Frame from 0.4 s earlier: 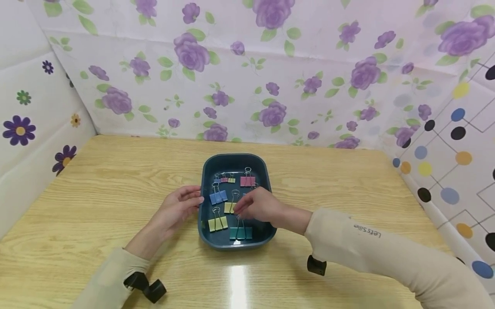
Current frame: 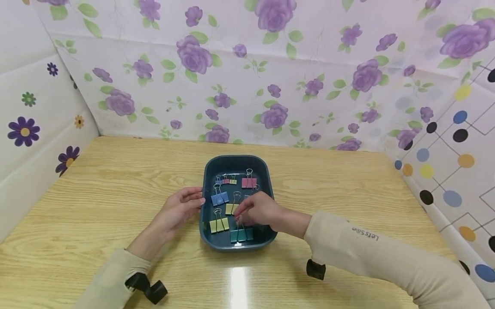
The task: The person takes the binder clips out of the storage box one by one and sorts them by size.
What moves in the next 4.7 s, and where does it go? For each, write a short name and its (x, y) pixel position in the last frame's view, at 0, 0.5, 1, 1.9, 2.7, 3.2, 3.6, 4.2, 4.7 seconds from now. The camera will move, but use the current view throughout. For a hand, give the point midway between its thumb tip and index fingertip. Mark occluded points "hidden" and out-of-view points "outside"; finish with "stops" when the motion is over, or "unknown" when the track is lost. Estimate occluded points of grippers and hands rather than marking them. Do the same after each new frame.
large teal binder clip: (241, 234) (240, 231) (241, 219) (266, 181) (281, 176) (283, 181) stops
right hand: (234, 215) (232, 211) (234, 201) (260, 161) (276, 159) (278, 164) (282, 163) (281, 165) (288, 156)

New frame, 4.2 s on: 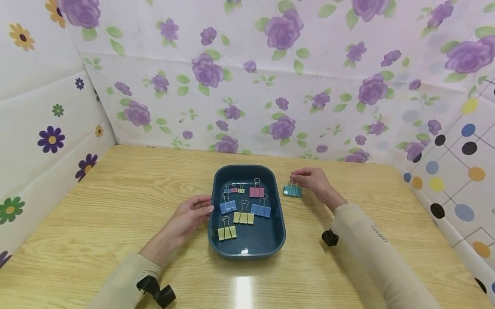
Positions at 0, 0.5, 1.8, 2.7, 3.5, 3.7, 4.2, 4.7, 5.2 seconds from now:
large yellow binder clip: (244, 218) (244, 218) (244, 218) (242, 217) (242, 215) (242, 213) (251, 199) (274, 185) (297, 177)
right hand: (289, 174) (295, 165) (264, 184) (240, 197) (238, 198) (238, 195) (248, 180) (270, 167) (294, 160)

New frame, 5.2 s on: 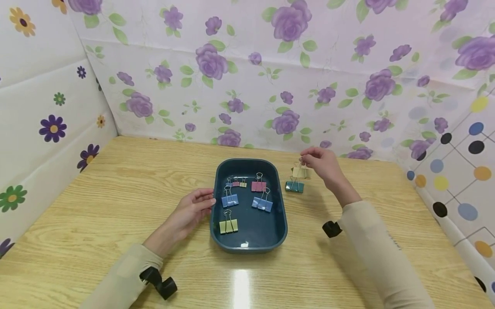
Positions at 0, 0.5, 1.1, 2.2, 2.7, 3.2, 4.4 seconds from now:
large yellow binder clip: (301, 173) (318, 178) (324, 189) stops
right hand: (298, 156) (313, 162) (318, 171) (321, 168) (318, 161) (281, 176) (252, 189)

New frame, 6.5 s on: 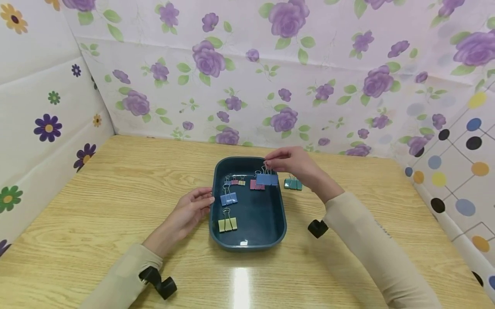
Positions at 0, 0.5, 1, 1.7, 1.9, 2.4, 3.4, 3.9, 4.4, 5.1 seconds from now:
large blue binder clip: (267, 179) (292, 169) (317, 166) (344, 178) (346, 184) (346, 191) stops
right hand: (264, 161) (287, 151) (312, 146) (338, 160) (340, 166) (340, 174) (345, 169) (334, 156) (292, 163) (251, 180)

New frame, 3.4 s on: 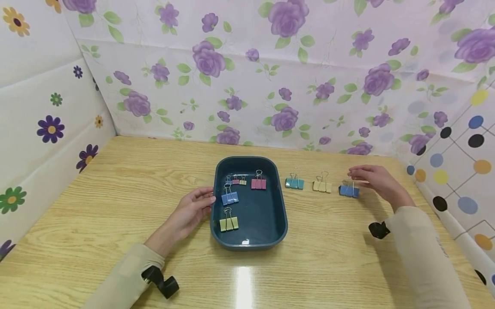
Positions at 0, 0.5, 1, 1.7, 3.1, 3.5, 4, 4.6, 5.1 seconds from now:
yellow binder clip: (229, 224) (229, 224) (229, 224) (229, 224) (230, 223) (232, 222) (237, 209) (260, 194) (281, 185)
right hand: (346, 168) (335, 155) (292, 163) (251, 180) (224, 208) (227, 205) (233, 193) (254, 176) (276, 169)

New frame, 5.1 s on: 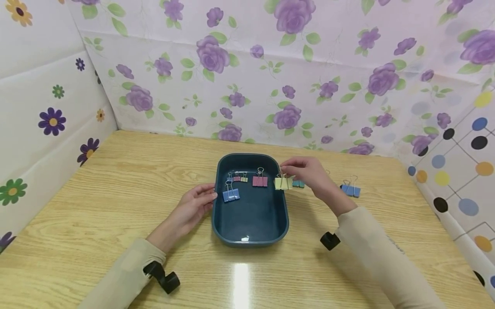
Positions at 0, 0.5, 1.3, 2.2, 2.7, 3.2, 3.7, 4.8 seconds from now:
yellow binder clip: (284, 183) (296, 189) (297, 201) (294, 202) (294, 202) (294, 202) (294, 202) hidden
right hand: (279, 167) (292, 173) (294, 185) (298, 176) (295, 157) (268, 147) (243, 143) (228, 165)

